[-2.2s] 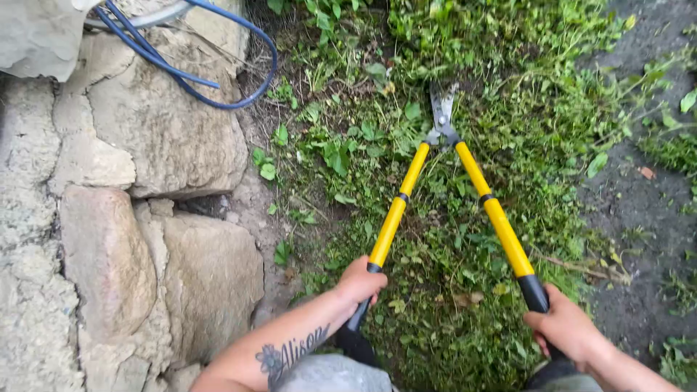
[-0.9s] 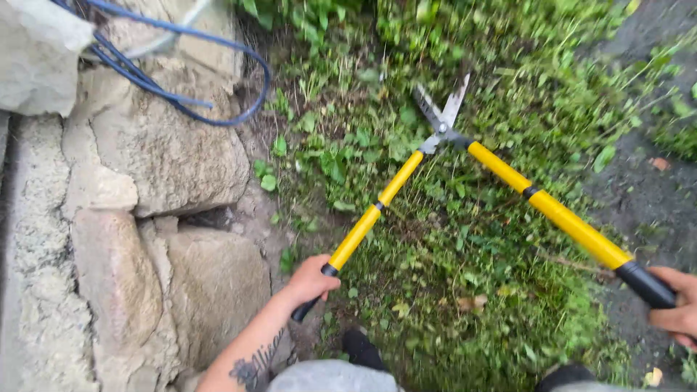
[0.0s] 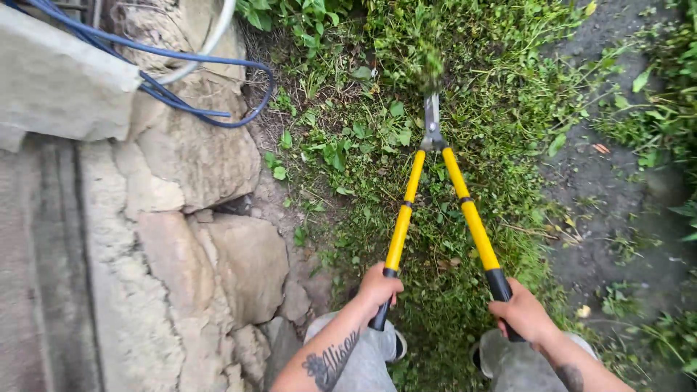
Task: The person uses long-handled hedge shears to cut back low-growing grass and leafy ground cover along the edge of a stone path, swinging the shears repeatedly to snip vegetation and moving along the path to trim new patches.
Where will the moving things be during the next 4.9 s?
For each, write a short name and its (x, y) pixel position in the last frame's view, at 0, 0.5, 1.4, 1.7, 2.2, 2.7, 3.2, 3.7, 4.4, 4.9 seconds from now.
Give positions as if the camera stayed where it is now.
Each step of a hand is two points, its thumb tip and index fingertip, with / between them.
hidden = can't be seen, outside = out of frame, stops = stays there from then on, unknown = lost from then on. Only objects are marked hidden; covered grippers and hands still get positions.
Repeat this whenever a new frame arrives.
yellow-handled hedge shears: (433, 139) (451, 234) (606, 343) (629, 323) (569, 188) (483, 130) (499, 166) (540, 59) (605, 205) (578, 304)
left hand: (402, 287)/(395, 276) outside outside outside (388, 348)/(373, 348) (361, 304)/(354, 300) (364, 309)/(350, 295) (341, 247)/(325, 238) (388, 209)/(354, 209) (423, 251)/(390, 245)
right hand: (491, 305)/(496, 290) outside outside outside outside (633, 343)/(643, 338) (625, 380)/(613, 370) (593, 322)/(596, 312) (504, 357)/(503, 355) outside/(465, 385)

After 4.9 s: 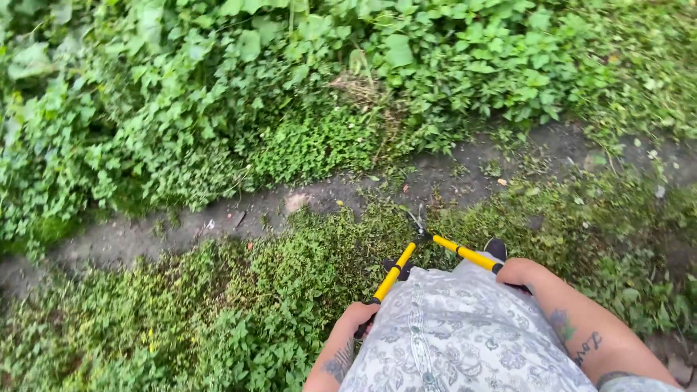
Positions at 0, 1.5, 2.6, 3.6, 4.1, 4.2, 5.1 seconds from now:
yellow-handled hedge shears: (423, 234) (569, 171) (655, 132) (638, 154) (662, 175) (673, 192) (584, 295)
left hand: (381, 306)/(375, 321) (491, 198)/(465, 203) (636, 285)/(613, 299) outside outside outside outside
right hand: (497, 281)/(505, 283) (600, 317)/(598, 313) outside outside outside outside (643, 188)/(635, 176)

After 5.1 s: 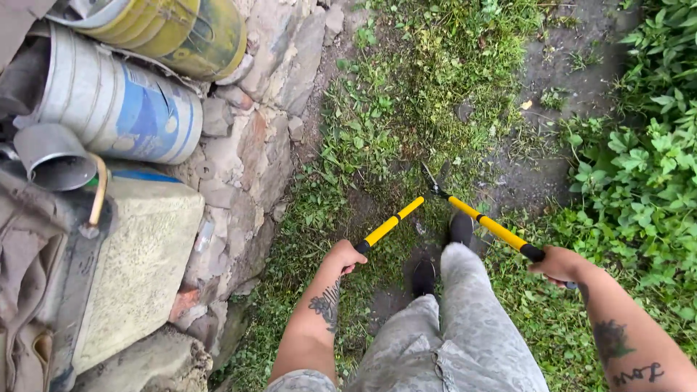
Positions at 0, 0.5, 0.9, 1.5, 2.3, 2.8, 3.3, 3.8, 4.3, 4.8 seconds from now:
yellow-handled hedge shears: (435, 192) (422, 121) (425, 106) (448, 83) (458, 112) (524, 117) (546, 178) (561, 248) (543, 256) (565, 248)
left hand: (364, 263)/(354, 264) (362, 191)/(355, 192) (395, 189)/(384, 186) (386, 157)/(380, 157) (413, 193)/(407, 190) (420, 170)/(416, 163) (377, 177)/(383, 167) (437, 186)/(437, 178) (459, 179)/(460, 174) (476, 180)/(476, 174)
right hand: (527, 271)/(538, 271) (500, 166)/(508, 168) (458, 181)/(468, 185) (526, 125)/(525, 129) (483, 195)/(496, 201) (465, 224)/(470, 235) (485, 330)/(494, 323) outside/(506, 387) (474, 379)/(485, 375) (489, 377)/(503, 375)

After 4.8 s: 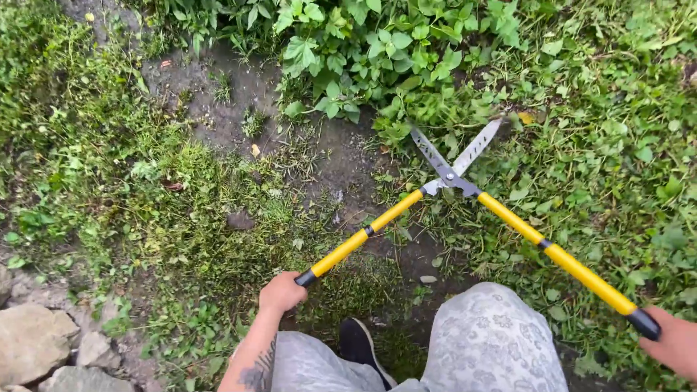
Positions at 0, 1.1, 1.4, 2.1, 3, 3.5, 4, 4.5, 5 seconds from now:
yellow-handled hedge shears: (450, 181) (470, 129) (424, 128) (351, 77) (323, 116) (378, 67) (378, 62) (421, 108) (424, 73)
left hand: (303, 297)/(302, 285) (430, 309)/(420, 301) (334, 295)/(328, 288) (289, 206)/(284, 198) (280, 293)/(275, 283) (286, 200)/(284, 189) (356, 205)/(351, 200) (286, 217)/(286, 205) (387, 234)/(381, 225)
right hand: (636, 338)/(640, 310) (530, 310)/(556, 310) (589, 293)/(586, 264) (462, 184)/(467, 169) (431, 269)/(439, 239) (498, 201)/(498, 180) (424, 195)/(435, 179) (560, 258)/(555, 224) (458, 225)/(468, 213)

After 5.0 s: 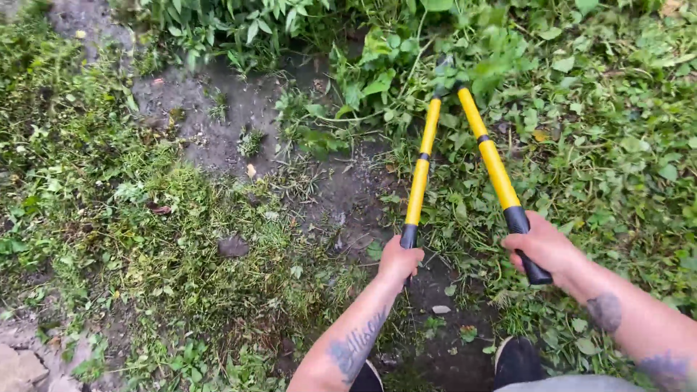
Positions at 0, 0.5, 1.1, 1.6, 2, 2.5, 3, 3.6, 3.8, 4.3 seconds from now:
yellow-handled hedge shears: (448, 83) (408, 116) (291, 48) (316, 21) (300, 76) (275, 72) (257, 80) (221, 8) (227, 17) (320, 86)
left hand: (418, 257)/(410, 248) (289, 288)/(289, 276) (248, 218)/(245, 216) (312, 173)/(309, 173) (274, 240)/(271, 233) (261, 219)/(258, 218) (265, 229)/(265, 218) (263, 140)/(262, 143) (257, 170)/(257, 168) (223, 218)/(222, 208)
right hand: (502, 241)/(510, 228) (624, 232)/(592, 193) (455, 127)/(445, 113) (358, 152)/(371, 139) (420, 198)/(419, 179) (386, 166)/(385, 155) (345, 184)/(346, 169) (280, 100)/(284, 90) (304, 131)/(305, 115) (476, 222)/(467, 194)

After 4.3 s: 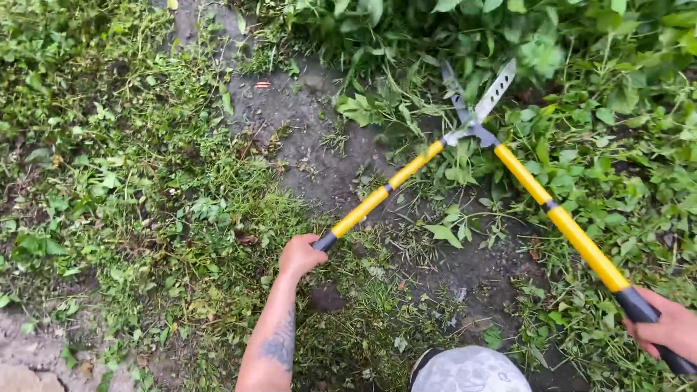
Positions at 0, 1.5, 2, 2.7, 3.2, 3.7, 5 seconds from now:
yellow-handled hedge shears: (472, 127) (467, 114) (467, 85) (460, 68) (470, 126) (523, 207) (552, 123)
left hand: (323, 259)/(320, 242) (369, 285)/(363, 271) (357, 234)/(350, 222) (423, 248)/(409, 237) (367, 305)/(362, 296) (335, 314)/(333, 293) (376, 278)/(371, 265)
right hand: (632, 335)/(616, 292) (601, 293)/(592, 264) (559, 254)/(557, 244) (494, 231)/(500, 212) (559, 348)/(557, 321) outside (622, 361)/(622, 341)

